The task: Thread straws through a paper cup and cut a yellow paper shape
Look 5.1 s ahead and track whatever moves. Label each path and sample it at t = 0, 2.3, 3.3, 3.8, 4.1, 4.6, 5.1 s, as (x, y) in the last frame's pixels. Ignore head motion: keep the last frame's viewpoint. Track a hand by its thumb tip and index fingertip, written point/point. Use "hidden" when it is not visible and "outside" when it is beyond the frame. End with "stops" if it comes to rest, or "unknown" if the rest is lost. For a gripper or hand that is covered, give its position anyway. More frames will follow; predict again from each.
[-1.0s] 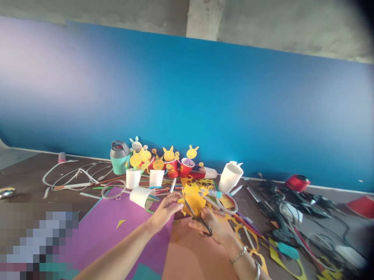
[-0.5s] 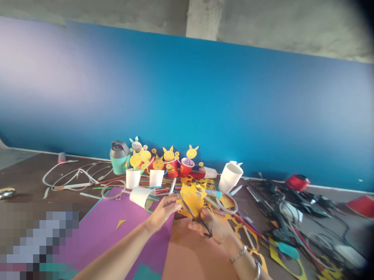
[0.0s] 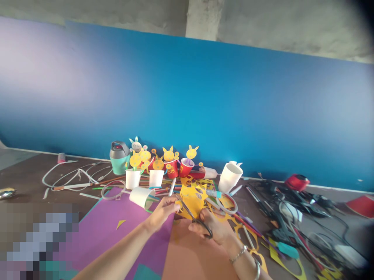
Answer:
yellow paper piece: (191, 199) (177, 184) (178, 189) (179, 191) stops
left hand: (182, 205)/(178, 213) (179, 195)/(178, 197) (185, 199)/(184, 199) (187, 202)/(187, 198) stops
right hand: (188, 227)/(199, 223) (188, 221)/(189, 207) (185, 213)/(188, 216) (185, 214)/(190, 218) (185, 213)/(190, 217) (187, 213)/(189, 211) (187, 212)/(189, 210)

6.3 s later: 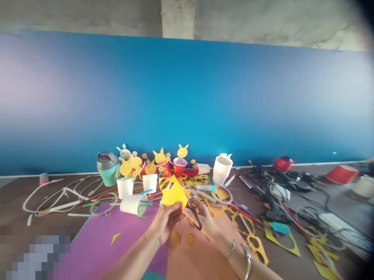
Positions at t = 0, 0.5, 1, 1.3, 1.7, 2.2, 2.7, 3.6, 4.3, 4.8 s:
left hand: (181, 204)/(180, 203) (182, 203)/(182, 201) (180, 202)/(180, 199) (180, 202)/(180, 199) (178, 201)/(178, 198) (176, 197)/(173, 197) (176, 197)/(173, 196) (176, 197)/(176, 197) (175, 197)/(173, 196) (172, 194)/(172, 195)

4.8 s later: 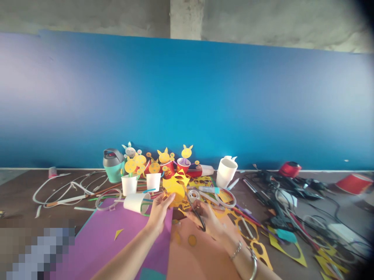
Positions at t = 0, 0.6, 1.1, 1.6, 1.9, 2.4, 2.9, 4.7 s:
left hand: (176, 194)/(175, 194) (178, 196)/(177, 196) (177, 195)/(177, 193) (175, 193)/(175, 194) (184, 203)/(186, 196) (186, 200)/(187, 193) (184, 200)/(186, 192) (184, 200)/(187, 195)

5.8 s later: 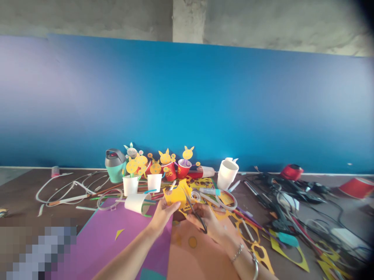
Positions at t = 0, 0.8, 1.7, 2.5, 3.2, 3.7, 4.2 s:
left hand: (182, 201)/(185, 193) (185, 201)/(187, 198) (184, 201)/(187, 195) (182, 202)/(185, 194) (181, 201)/(184, 193) (180, 198)/(184, 195) (182, 200)/(187, 200)
right hand: (186, 213)/(190, 218) (185, 216)/(186, 217) (186, 214)/(187, 214) (187, 218)/(187, 210) (185, 219)/(185, 219) (186, 217)/(185, 218) (187, 212)/(189, 199)

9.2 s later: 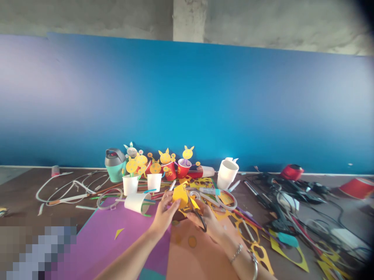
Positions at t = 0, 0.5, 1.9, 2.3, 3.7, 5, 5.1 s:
black-handled scissors: (194, 209) (194, 210) (195, 211) (195, 212) (202, 205) (194, 211) (193, 211)
yellow paper piece: (181, 195) (181, 197) (180, 196) (178, 197) (169, 189) (180, 198) (181, 198)
left hand: (181, 199)/(183, 200) (183, 200)/(185, 201) (179, 198)/(180, 204) (178, 198)/(178, 204) (169, 192)/(167, 201) (180, 198)/(178, 204) (181, 198)/(180, 204)
right hand: (186, 212)/(184, 199) (187, 214)/(187, 199) (188, 216)/(186, 203) (187, 220)/(184, 210) (192, 209)/(193, 195) (186, 217)/(188, 221) (185, 216)/(186, 220)

